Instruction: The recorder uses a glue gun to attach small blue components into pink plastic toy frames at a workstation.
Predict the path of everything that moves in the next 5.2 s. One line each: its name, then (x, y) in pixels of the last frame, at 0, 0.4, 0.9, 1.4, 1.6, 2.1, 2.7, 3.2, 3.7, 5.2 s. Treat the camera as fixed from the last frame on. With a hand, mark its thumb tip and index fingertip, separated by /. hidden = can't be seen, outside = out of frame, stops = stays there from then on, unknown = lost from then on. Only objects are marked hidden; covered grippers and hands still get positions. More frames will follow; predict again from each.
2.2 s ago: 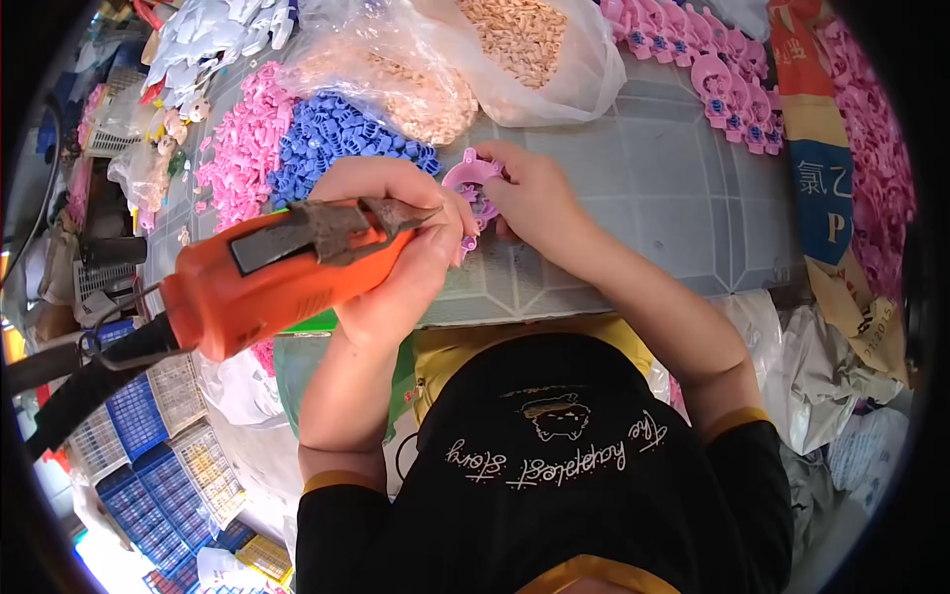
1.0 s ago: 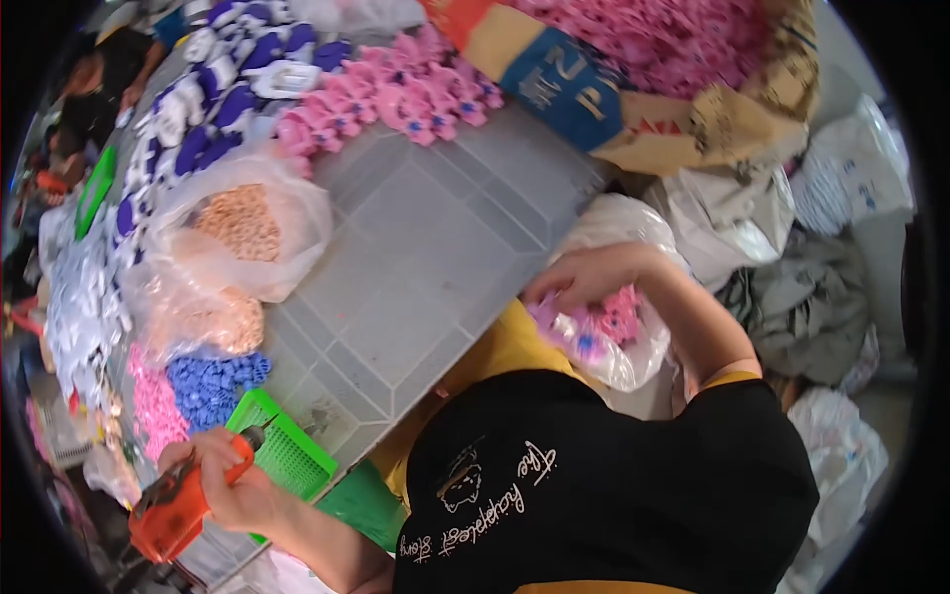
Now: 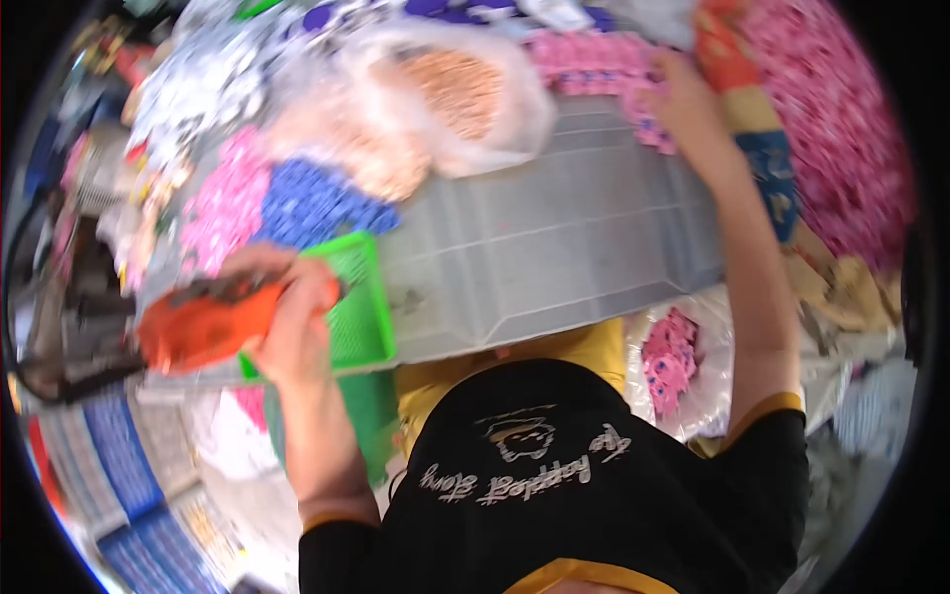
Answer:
orange electric screwdriver: (230, 316) (237, 303) (239, 318) (239, 339) (254, 327) (299, 281) (255, 311) (224, 367) (291, 304) (259, 291)
pink toy frame with blue insert: (643, 113) (645, 122) (437, 248) (416, 258) (417, 257) (426, 250) (423, 260) (418, 261) (421, 253) (659, 357)
left hand: (303, 278)/(265, 248) (304, 277)/(278, 259) (302, 286)/(279, 262) (334, 289)/(297, 267) (348, 279)/(315, 258) (377, 260)/(354, 239) (329, 279)/(308, 256) (327, 296)/(287, 281) (394, 274)/(375, 251) (313, 270)/(296, 241)
right hand: (643, 85)/(651, 63) (655, 94)/(652, 73) (443, 220)/(434, 205) (418, 231)/(416, 214) (421, 231)/(418, 214) (421, 231)/(418, 213) (420, 231)/(415, 215) (417, 233)/(414, 218) (415, 233)/(413, 221) (654, 352)/(660, 344)

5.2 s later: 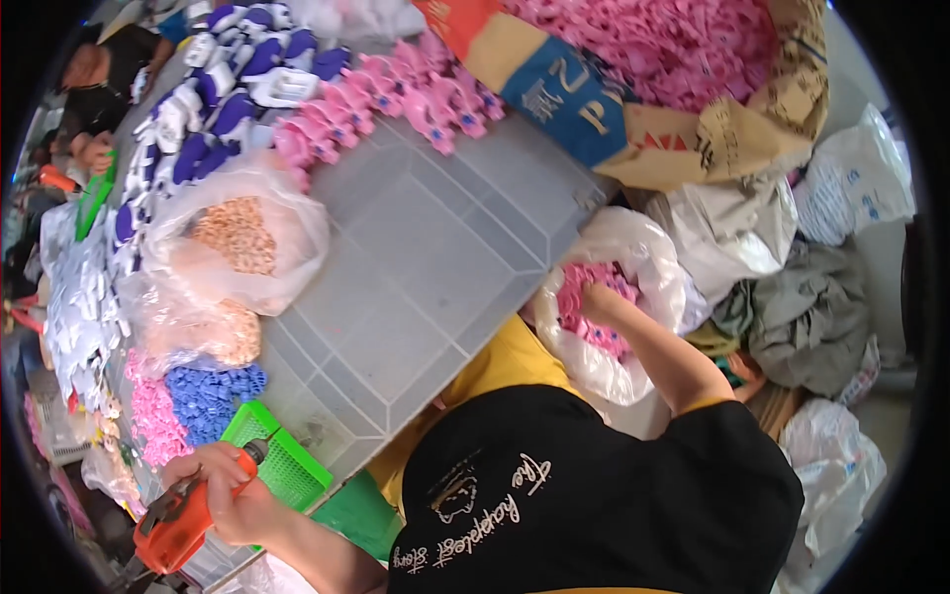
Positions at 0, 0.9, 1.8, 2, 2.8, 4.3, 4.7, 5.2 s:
orange electric screwdriver: (190, 509) (195, 519) (200, 556) (203, 551) (207, 475) (208, 516) (217, 465) (194, 537)
pink toy frame with blue insert: (430, 119) (441, 113) (304, 382) (303, 384) (307, 380) (298, 383) (291, 360) (328, 385)
left hand: (209, 475)/(188, 460) (215, 480)/(192, 473) (213, 500)/(187, 493) (224, 480)/(193, 486) (244, 430)/(217, 423) (245, 453)/(219, 442) (270, 425)/(249, 421) (217, 488)/(182, 474)
right hand: (581, 306)/(584, 294) (430, 90)/(428, 73) (279, 366)/(270, 355) (280, 365)/(267, 354) (282, 365)/(268, 353) (279, 370)/(268, 360) (279, 371)/(266, 361) (311, 368)/(293, 356)

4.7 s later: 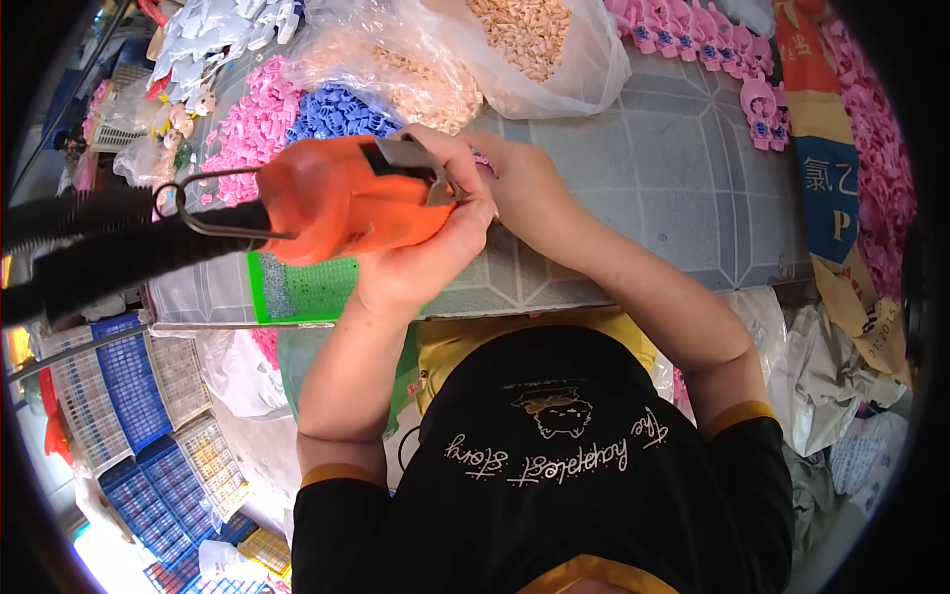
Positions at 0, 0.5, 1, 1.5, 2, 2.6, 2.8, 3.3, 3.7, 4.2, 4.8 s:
orange electric screwdriver: (356, 199) (244, 269) (245, 260) (264, 239) (259, 258) (232, 264) (244, 251) (241, 272) (243, 294) (302, 240) (247, 250)
pink toy frame with blue insert: (481, 166) (518, 217) (700, 345) (693, 340) hidden hidden hidden hidden hidden hidden hidden
pink toy frame with blue insert: (758, 113) (758, 113) (758, 113) (758, 113) (758, 113) (758, 113) (742, 132) (470, 198) (457, 198) stops
left hand: (476, 205)/(462, 181) (346, 225)/(309, 174) (299, 219)/(286, 193) (318, 212)/(309, 179) (330, 224)/(307, 194) (329, 235)/(285, 195) (316, 222)/(288, 198) (311, 228)/(284, 205) (363, 234)/(327, 194) (411, 202)/(392, 182) (348, 208)/(320, 177)
right hand: (471, 166)/(461, 147) (532, 189)/(517, 164) (713, 332)/(715, 315) (706, 310)/(704, 306) (678, 362)/(686, 363) (774, 88)/(773, 76) (751, 102)/(753, 93) (476, 168)/(471, 152) (471, 169)/(461, 148) stops

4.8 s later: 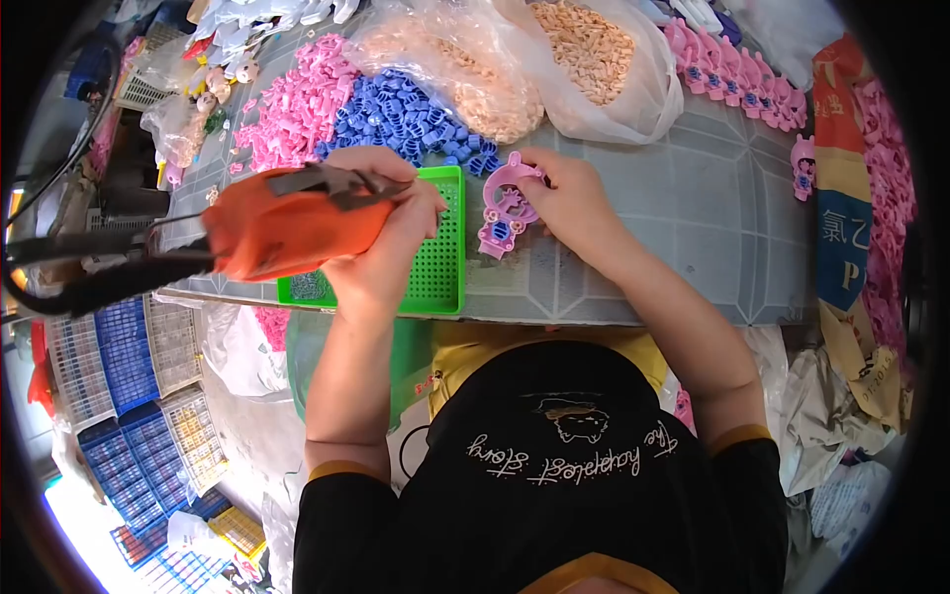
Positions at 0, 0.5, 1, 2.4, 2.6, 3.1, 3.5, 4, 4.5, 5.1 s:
orange electric screwdriver: (301, 221) (321, 223) (324, 226) (317, 256) (363, 225) (382, 199) (305, 237) (341, 215) (328, 248) (295, 281)
pink toy frame with blue insert: (508, 205) (506, 205) (506, 205) (507, 204) (511, 198) (512, 196) (668, 361) (689, 375) hidden hidden
pink toy frame with blue insert: (803, 166) (803, 166) (803, 166) (803, 166) (803, 166) (803, 166) (803, 166) (803, 166) (803, 166) (775, 174)
left hand: (416, 196)/(394, 160) (429, 201)/(404, 167) (427, 202)/(405, 168) (479, 217)/(464, 161) (506, 209)/(489, 170) (512, 202)/(497, 160) (364, 223)/(348, 168) (374, 200)/(371, 167) (401, 219)/(385, 184) (391, 257)/(367, 219)
right hand: (520, 177)/(511, 157) (520, 178)/(512, 157) (521, 177)/(513, 158) (516, 175)/(509, 162) (520, 180)/(508, 168) (517, 175)/(510, 163) (660, 335)/(643, 312) (711, 364)/(709, 360) (680, 375)/(681, 374) (787, 140)/(787, 136)

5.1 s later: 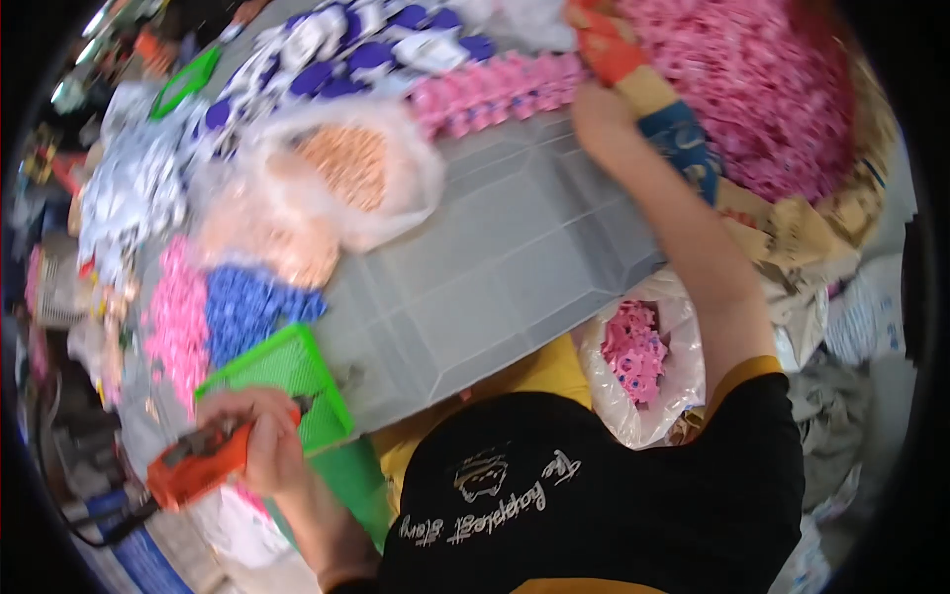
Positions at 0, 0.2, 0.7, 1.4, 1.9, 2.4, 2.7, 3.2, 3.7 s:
orange electric screwdriver: (212, 453) (203, 442) (198, 433) (209, 450) (208, 447) (215, 454) (221, 441) (247, 376) (187, 408)
pink toy frame with blue insert: (577, 153) (566, 164) (538, 193) (353, 330) (354, 332) (358, 339) stops
left hand: (262, 416)/(237, 396) (257, 397)/(227, 391) (243, 396)/(221, 383) (248, 401)/(223, 390) (248, 400)/(223, 389) (281, 396)/(254, 372) (295, 379)/(262, 372) (316, 347)/(295, 333) (240, 369)/(215, 354)
right hand: (587, 106)/(586, 101) (602, 101)/(603, 102) (540, 152)/(536, 144) (354, 309)/(350, 276) (356, 312)/(352, 284) (356, 308)/(355, 293) stops

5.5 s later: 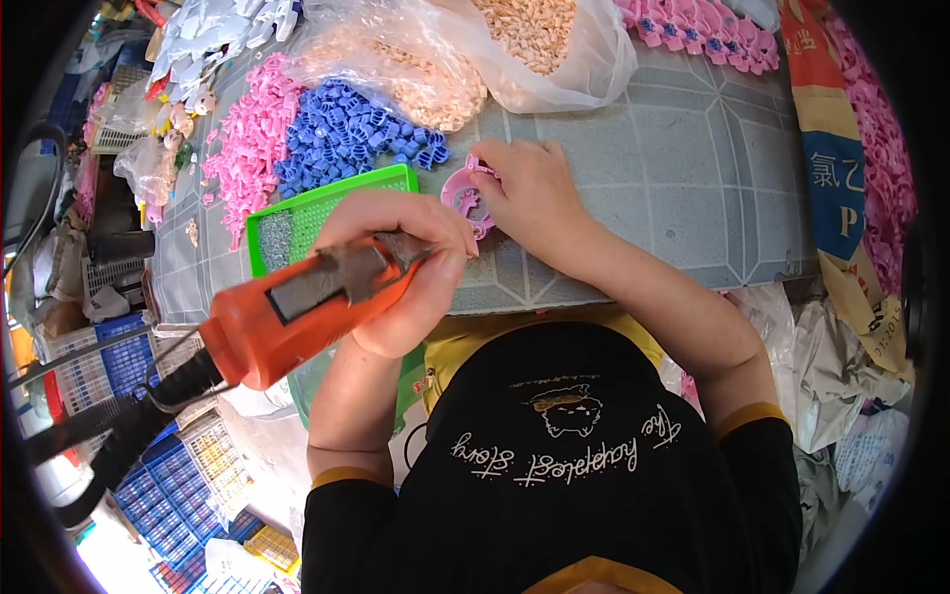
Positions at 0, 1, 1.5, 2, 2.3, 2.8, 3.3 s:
orange electric screwdriver: (309, 307) (232, 290) (255, 254) (251, 279) (249, 292) (236, 307) (249, 241)
pink toy frame with blue insert: (469, 199) (625, 320) (701, 344) hidden hidden hidden hidden
pink toy frame with blue insert: (641, 18) (641, 18) (641, 18) (641, 18) (641, 18) (669, 36) (693, 54)
left hand: (457, 254)/(428, 231) (303, 242)/(278, 198) (300, 233)/(285, 204) (323, 243)/(300, 215) (338, 247)/(303, 223) (322, 243)/(288, 232) (321, 205)/(299, 188)
right hand: (478, 178)/(482, 162) (623, 280)/(614, 264) (711, 321)/(711, 326) (690, 333)/(696, 334) (709, 289)/(695, 289) outside (706, 33)/(709, 23)

